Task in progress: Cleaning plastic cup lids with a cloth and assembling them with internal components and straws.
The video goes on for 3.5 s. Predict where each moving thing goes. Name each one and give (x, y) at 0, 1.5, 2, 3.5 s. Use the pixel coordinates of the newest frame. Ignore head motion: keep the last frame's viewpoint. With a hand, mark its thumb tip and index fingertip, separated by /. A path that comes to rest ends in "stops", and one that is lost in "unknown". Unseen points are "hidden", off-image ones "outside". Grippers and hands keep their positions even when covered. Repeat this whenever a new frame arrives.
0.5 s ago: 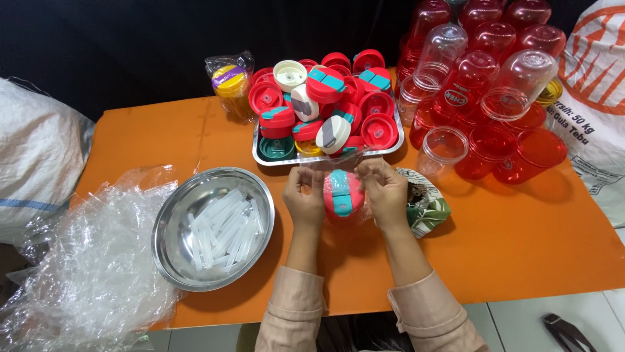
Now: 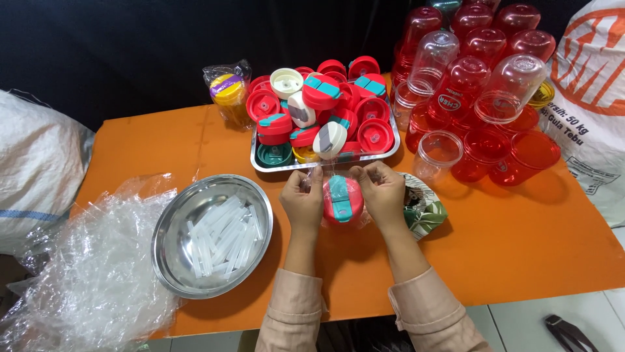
clear plastic bag: (341, 190) (342, 199) (340, 202) (340, 205)
left hand: (319, 167)/(314, 190) (316, 191)/(306, 204) (313, 193)/(309, 203) (311, 211)/(326, 203)
right hand: (353, 165)/(357, 179) (368, 177)/(368, 190) (360, 188)/(369, 195) (330, 232)/(336, 182)

